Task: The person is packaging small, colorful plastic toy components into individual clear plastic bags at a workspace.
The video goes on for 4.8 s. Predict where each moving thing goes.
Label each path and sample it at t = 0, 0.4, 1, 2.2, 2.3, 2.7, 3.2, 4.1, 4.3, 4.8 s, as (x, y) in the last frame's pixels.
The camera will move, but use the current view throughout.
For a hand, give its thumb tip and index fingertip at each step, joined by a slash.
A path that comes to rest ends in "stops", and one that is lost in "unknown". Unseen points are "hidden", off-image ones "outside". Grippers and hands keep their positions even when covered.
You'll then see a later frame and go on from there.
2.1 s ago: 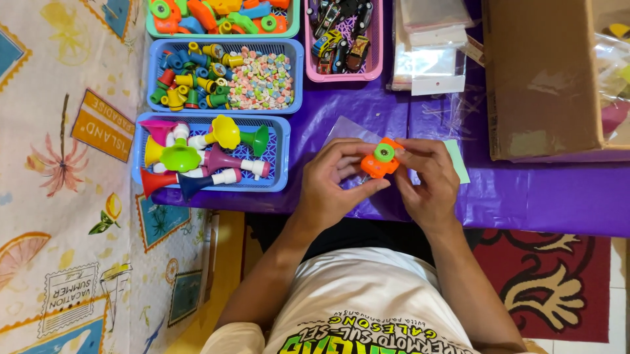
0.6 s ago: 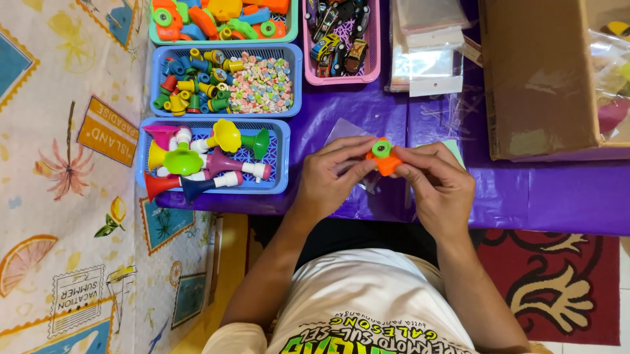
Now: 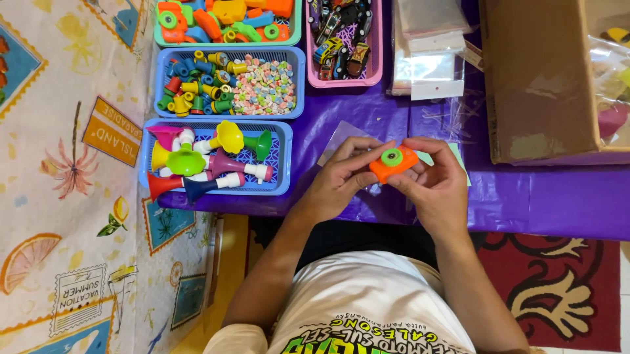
orange toy camera with green lens: (393, 163) (390, 162) (382, 164) (378, 172) (375, 177) (377, 175) (384, 175) (384, 184) (384, 192) (387, 183)
left hand: (378, 175)/(387, 142) (385, 181)/(387, 150) (379, 171)/(384, 147) (385, 184)/(386, 144) (383, 182)/(388, 157) (379, 176)/(383, 147) (380, 174)/(393, 143) (385, 186)/(390, 158) (390, 197)/(404, 174) (386, 189)/(394, 173)
right hand: (390, 175)/(411, 144) (392, 170)/(410, 147) (384, 178)/(397, 156) (386, 177)/(390, 161) (385, 179)/(388, 166) (382, 181)/(386, 161) (388, 181)/(396, 167) (392, 191)/(383, 163) (392, 197)/(382, 171) (388, 191)/(387, 168)

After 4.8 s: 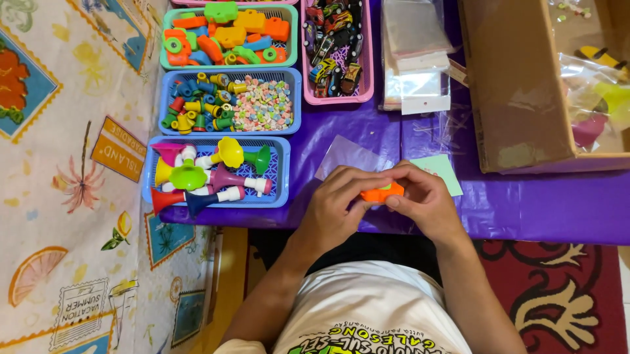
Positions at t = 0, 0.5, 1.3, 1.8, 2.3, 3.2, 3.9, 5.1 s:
orange toy camera with green lens: (383, 192) (382, 188) (424, 170) (390, 184) (388, 183) (370, 179) (364, 178) (347, 169)
small clear plastic bag: (352, 163) (352, 163) (363, 171) (364, 172) (367, 173) (368, 181) (365, 181) (361, 173)
left hand: (382, 197)/(388, 181) (378, 193)/(379, 175) (366, 185)/(362, 175) (367, 185)/(367, 176) (368, 181)/(370, 171) (374, 186)/(366, 167) (368, 195)/(372, 156) (357, 194)/(364, 162)
right hand: (385, 200)/(383, 178) (395, 185)/(386, 169) (416, 175)/(429, 164) (381, 193)/(385, 165) (380, 192)/(389, 168) (374, 196)/(377, 181) (380, 183)/(379, 178) (386, 192)/(355, 181)

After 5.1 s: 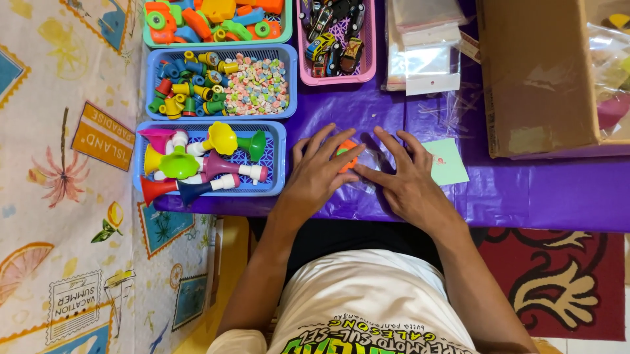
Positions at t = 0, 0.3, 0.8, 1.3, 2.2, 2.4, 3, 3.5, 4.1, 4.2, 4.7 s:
orange toy camera with green lens: (346, 155) (347, 150) (346, 150) (340, 160) (344, 156) (342, 156) (343, 148) (352, 150) (382, 158) stops
small clear plastic bag: (361, 160) (360, 157) (360, 155) (358, 159) (358, 162) (356, 161) (359, 157) (361, 159) (400, 168) (404, 171) (400, 168)
left hand: (357, 182)/(364, 147) (361, 185)/(365, 147) (355, 161)/(356, 126) (360, 177)/(358, 122) (346, 164)/(328, 135) (347, 165)/(330, 133) (366, 176)/(362, 153) (350, 157)/(333, 130) (376, 160)/(382, 139) (383, 165)/(388, 144) (390, 176)/(382, 133)
right hand: (388, 179)/(355, 168) (387, 183)/(354, 164) (385, 182)/(355, 152) (374, 181)/(350, 157) (373, 183)/(360, 166) (372, 182)/(355, 163) (370, 187)/(357, 163) (391, 167)/(372, 152) (427, 160)/(399, 173) (436, 158)/(405, 166) (430, 165)/(403, 163)

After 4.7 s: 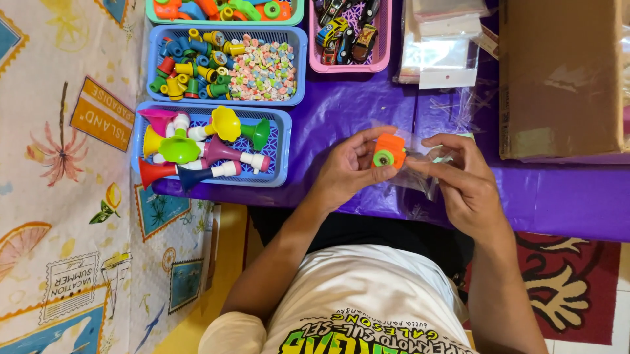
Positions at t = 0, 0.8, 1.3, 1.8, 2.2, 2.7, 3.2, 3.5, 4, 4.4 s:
orange toy camera with green lens: (389, 153) (384, 159) (367, 156) (369, 174) (372, 165) (376, 169) (377, 167) (375, 170) stops
small clear plastic bag: (408, 164) (406, 166) (392, 163) (394, 168) (388, 157) (388, 152) (384, 149) (382, 151) stops
left hand: (398, 172)/(392, 126) (394, 178)/(392, 136) (372, 174)/(375, 143) (375, 178)/(377, 147) (379, 177)/(370, 136) (365, 162)/(365, 146) (366, 167)/(361, 150) (359, 150)/(358, 146) (367, 159)/(359, 133) (369, 160)/(360, 125)
right hand: (441, 163)/(412, 159) (440, 170)/(411, 166) (446, 161)/(427, 150) (426, 156)/(431, 133) (414, 160)/(413, 144) (420, 151)/(414, 145) (404, 155)/(410, 156) (403, 160)/(408, 161) (407, 155)/(409, 159) (403, 154)/(406, 159)

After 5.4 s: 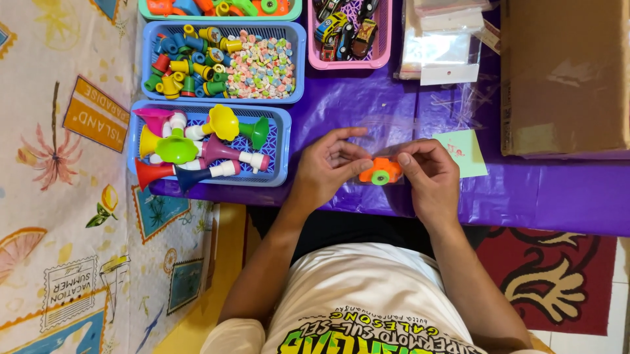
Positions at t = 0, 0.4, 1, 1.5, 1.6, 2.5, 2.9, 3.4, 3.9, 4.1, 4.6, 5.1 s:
small clear plastic bag: (385, 151) (382, 152) (383, 149) (383, 146) (383, 146) (375, 165) (377, 164) (378, 167) (381, 165) (383, 160) (384, 151) (376, 148)
thin clear adhesive backing strip: hidden hidden hidden hidden hidden hidden hidden hidden (388, 149) (393, 143) (447, 136) (467, 131)
left hand: (373, 166)/(365, 129) (366, 152)/(364, 132) (358, 137)/(364, 131) (360, 135)/(363, 125) (360, 134)/(362, 126) (376, 153)/(375, 141) (374, 156)/(377, 145) (376, 158)/(376, 148) (375, 157)/(375, 148) (374, 154)/(374, 143) (364, 132)/(363, 123) (354, 128)/(353, 120)
right hand: (400, 155)/(402, 154) (401, 158)/(404, 156) (411, 148)/(409, 151) (411, 150)/(408, 154) (411, 150)/(408, 154) (381, 144)/(378, 140) (387, 144)/(382, 145) (386, 144)/(383, 145) (394, 141)/(397, 141) (407, 135)/(409, 134) (477, 138)/(477, 138) (505, 142)/(503, 139)

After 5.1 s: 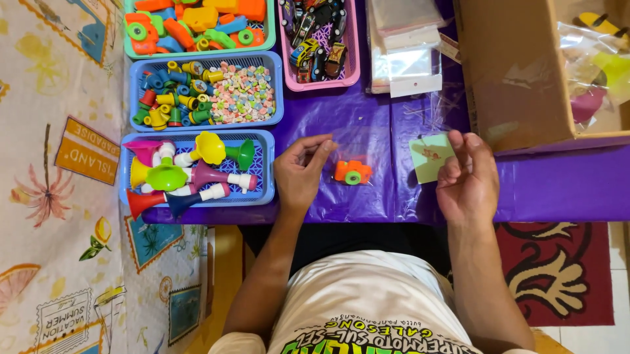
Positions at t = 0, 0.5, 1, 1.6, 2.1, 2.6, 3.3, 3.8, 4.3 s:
orange toy camera with green lens: (352, 173) (355, 174) (355, 173) (357, 175) (357, 176) (357, 176) (362, 171) (365, 167) (370, 169)
small clear plastic bag: (354, 159) (357, 160) (355, 158) (359, 160) (360, 161) (360, 160) (364, 159) (367, 156) (371, 158)
thin clear adhesive backing strip: (437, 136) (434, 119) (436, 108) hidden hidden hidden hidden hidden hidden
left hand: (331, 142)/(330, 135) (334, 142)/(333, 135) (332, 142)/(331, 136) (336, 142)/(335, 136) (336, 143)/(335, 136) (335, 143)/(336, 136) (341, 142)/(341, 134) (344, 136)/(343, 124) (347, 139)/(350, 129)
right hand: (472, 142)/(470, 140) (468, 121)/(456, 118) (435, 122)/(450, 101) (428, 129)/(436, 115) (419, 129)/(429, 112) (378, 160)/(384, 132) (390, 146)/(388, 140) (394, 141)/(395, 133) (397, 140)/(398, 134)

